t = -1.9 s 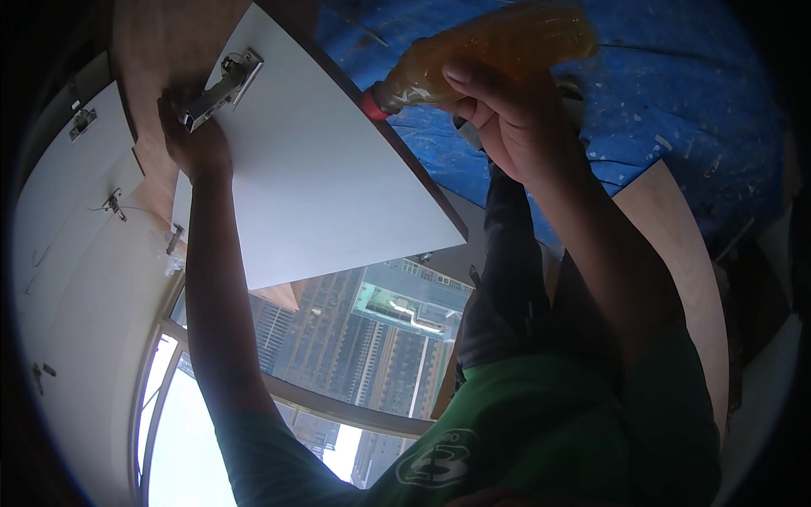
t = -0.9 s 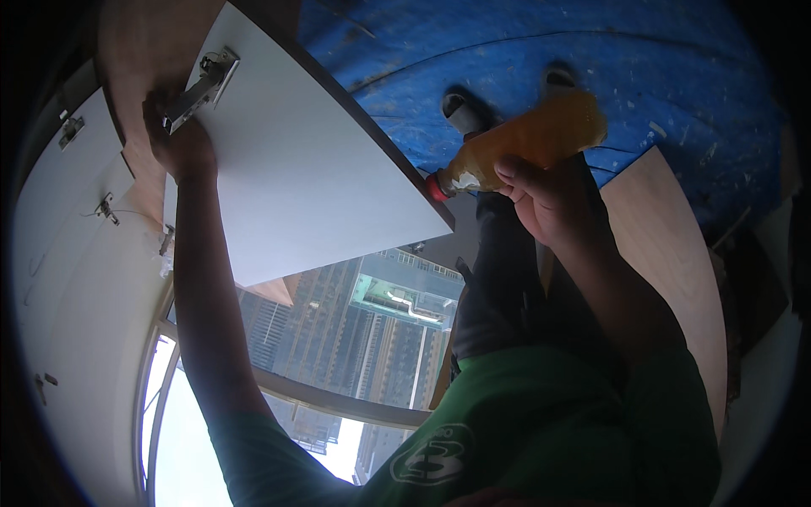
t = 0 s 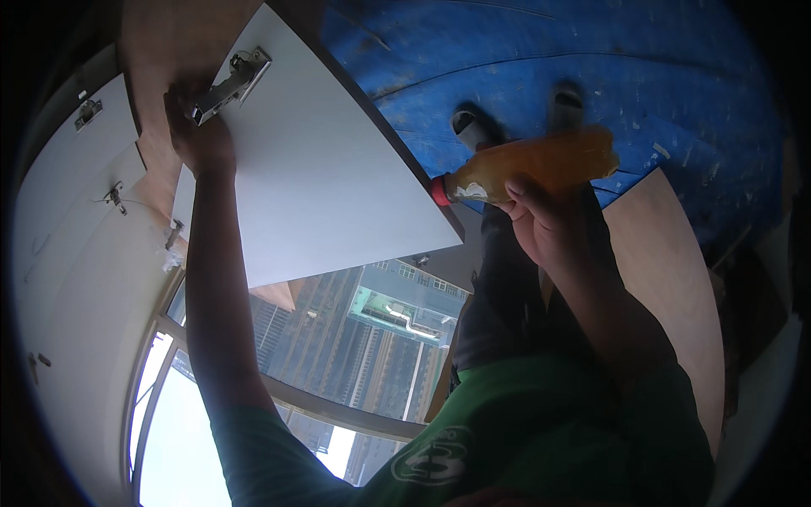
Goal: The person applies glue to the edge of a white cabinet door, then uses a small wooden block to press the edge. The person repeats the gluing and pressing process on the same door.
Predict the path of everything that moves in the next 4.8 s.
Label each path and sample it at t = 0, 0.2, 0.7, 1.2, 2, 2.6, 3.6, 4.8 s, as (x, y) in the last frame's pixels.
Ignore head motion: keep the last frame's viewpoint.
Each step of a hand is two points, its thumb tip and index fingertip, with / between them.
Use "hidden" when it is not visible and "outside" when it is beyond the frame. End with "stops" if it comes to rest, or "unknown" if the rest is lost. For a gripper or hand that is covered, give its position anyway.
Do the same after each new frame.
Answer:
amber glue bottle with red cap: (530, 165) (506, 102) outside (506, 99) (422, 1) (508, 123) (526, 138) (563, 178)
left hand: (204, 92)/(172, 90) (205, 89)/(174, 86) (208, 98)/(193, 80) (207, 97)/(174, 91) (206, 101)/(172, 90) (205, 96)/(174, 91) (207, 97)/(199, 76) (210, 75)/(174, 84)
right hand: (518, 179)/(512, 144) (488, 111)/(478, 82) outside (481, 107)/(472, 79) outside (495, 128)/(481, 113) (506, 149)/(501, 118) (582, 142)/(561, 136)

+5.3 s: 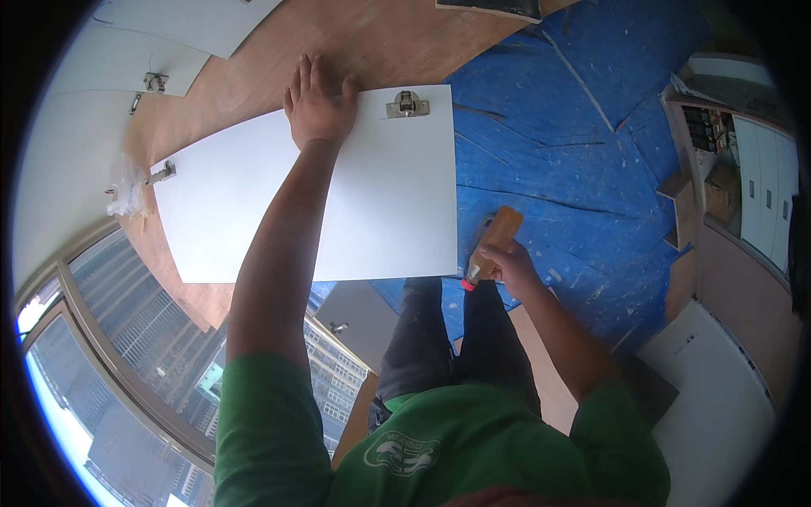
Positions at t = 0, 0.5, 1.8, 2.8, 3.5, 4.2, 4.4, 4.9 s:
amber glue bottle with red cap: (494, 243) (574, 184) outside stops
white cabinet door with hinges: (304, 193) hidden (280, 194) (279, 203) (276, 210) (251, 222) (237, 232) (237, 232)
right hand: (485, 244)/(484, 241) (591, 156)/(577, 155) outside (642, 157)/(638, 160) (616, 178)/(616, 175) (627, 218)/(627, 211) (635, 226)/(643, 218) (659, 201)/(654, 190)

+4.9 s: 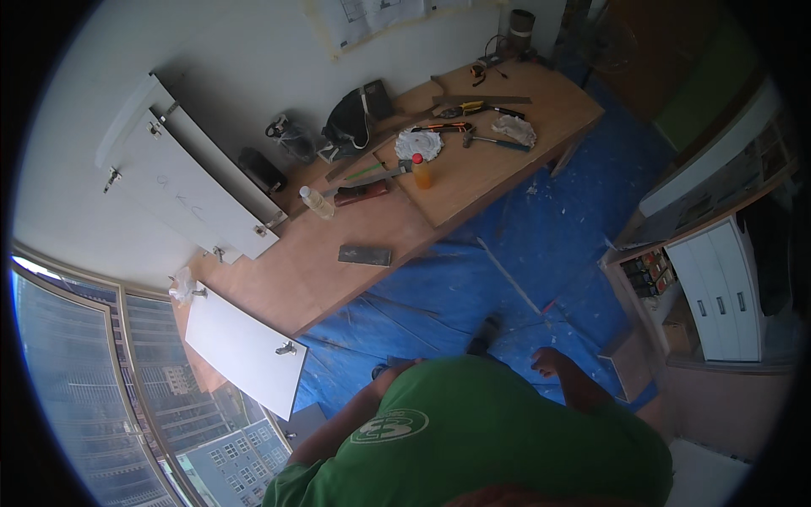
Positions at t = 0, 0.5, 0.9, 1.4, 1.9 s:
left hand: (422, 365)/(435, 365) (465, 230)/(463, 248) (428, 109)/(403, 110) (392, 106)/(360, 119) (387, 91)/(363, 95)
right hand: (531, 368)/(534, 359) (580, 329)/(579, 338) (583, 328)/(585, 334) (598, 300)/(600, 302) (593, 239)/(595, 241)

